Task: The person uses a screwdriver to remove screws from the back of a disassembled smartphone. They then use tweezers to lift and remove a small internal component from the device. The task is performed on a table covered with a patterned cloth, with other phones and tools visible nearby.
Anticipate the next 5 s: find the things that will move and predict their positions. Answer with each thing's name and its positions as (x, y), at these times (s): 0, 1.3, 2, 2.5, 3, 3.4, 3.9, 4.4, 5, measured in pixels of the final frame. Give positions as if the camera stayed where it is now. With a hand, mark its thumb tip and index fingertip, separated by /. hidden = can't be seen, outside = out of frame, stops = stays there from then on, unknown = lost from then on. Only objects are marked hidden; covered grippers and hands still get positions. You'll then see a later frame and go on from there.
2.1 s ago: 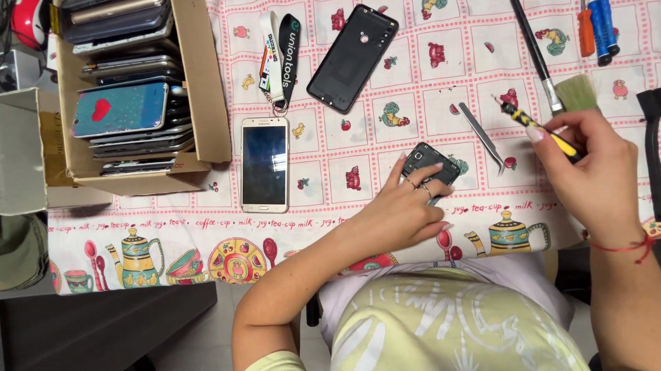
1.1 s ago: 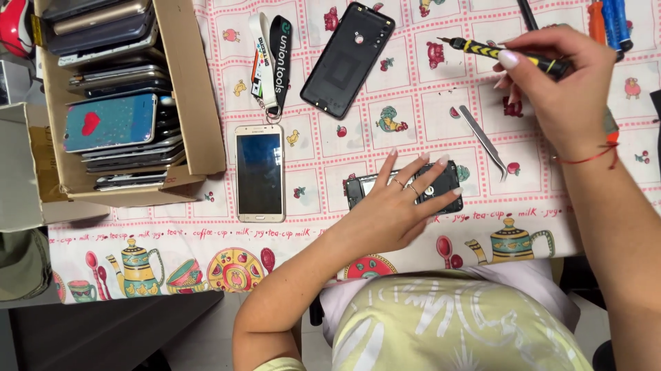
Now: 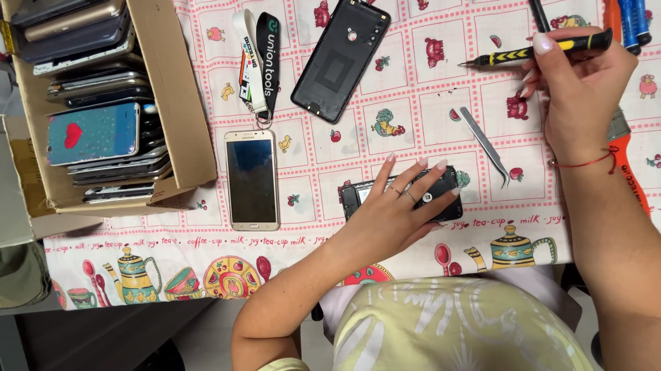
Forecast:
black and yellow screwdriver: (537, 52) (534, 56) (544, 59) (543, 163) (533, 169) (528, 163) (530, 166) (528, 162) (524, 162)
right hand: (539, 36)/(542, 40) (532, 45)/(535, 47) (545, 47)/(549, 51) (546, 153)/(551, 154) (535, 159)/(539, 159) (531, 154)/(536, 155) (534, 157)/(537, 158) (532, 153)/(535, 154) (526, 156)/(528, 155)

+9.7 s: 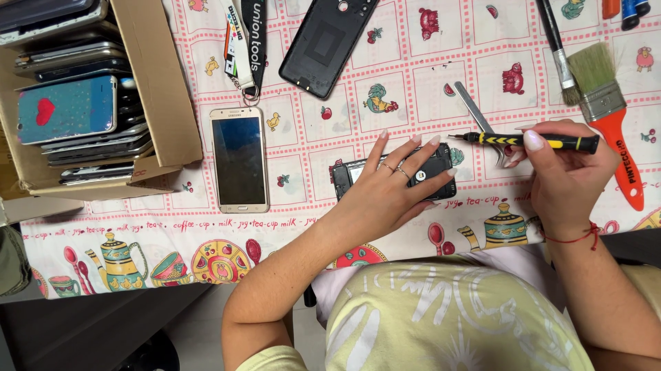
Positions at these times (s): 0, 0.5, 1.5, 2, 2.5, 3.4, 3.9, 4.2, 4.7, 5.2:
right hand: (529, 133)/(531, 131) (529, 139)/(530, 139) (524, 140)/(525, 139) (522, 140)/(523, 141) (519, 140)/(521, 141) (523, 134)/(523, 136) (527, 134)/(529, 135) (523, 136)/(525, 136) (524, 137)/(523, 138) (519, 137)/(523, 141)

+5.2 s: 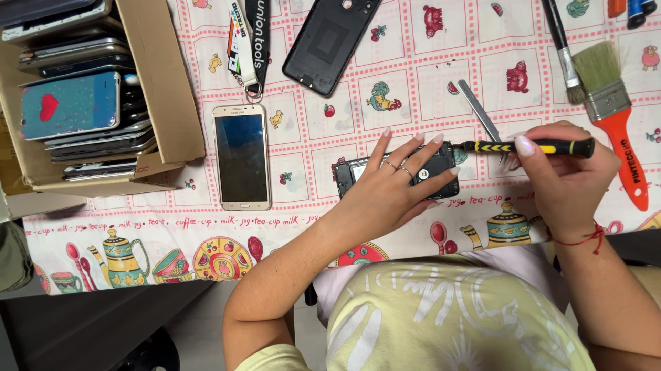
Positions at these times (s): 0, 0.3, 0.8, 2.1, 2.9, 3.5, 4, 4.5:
left hand: (434, 201)/(452, 174) (436, 202)/(452, 174) (433, 202)/(452, 175) (436, 201)/(452, 174) (436, 202)/(451, 175) (436, 202)/(451, 175) (435, 201)/(452, 175) (425, 173)/(425, 144)

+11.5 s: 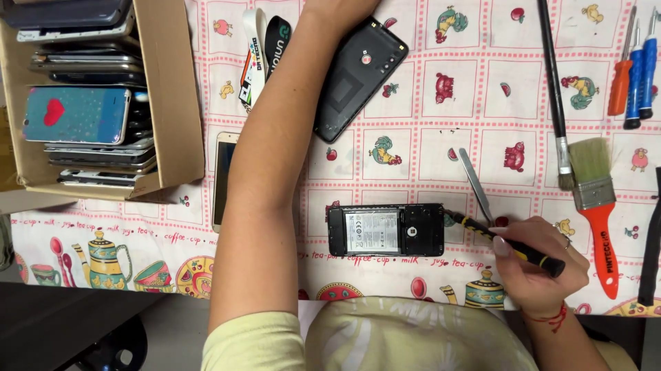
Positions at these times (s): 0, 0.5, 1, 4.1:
black and yellow screwdriver: (506, 242) (506, 241) (527, 232) (511, 237)
right hand: (501, 237)/(507, 232) (501, 236)/(507, 232) (537, 234)/(529, 223) (517, 241)/(511, 226)

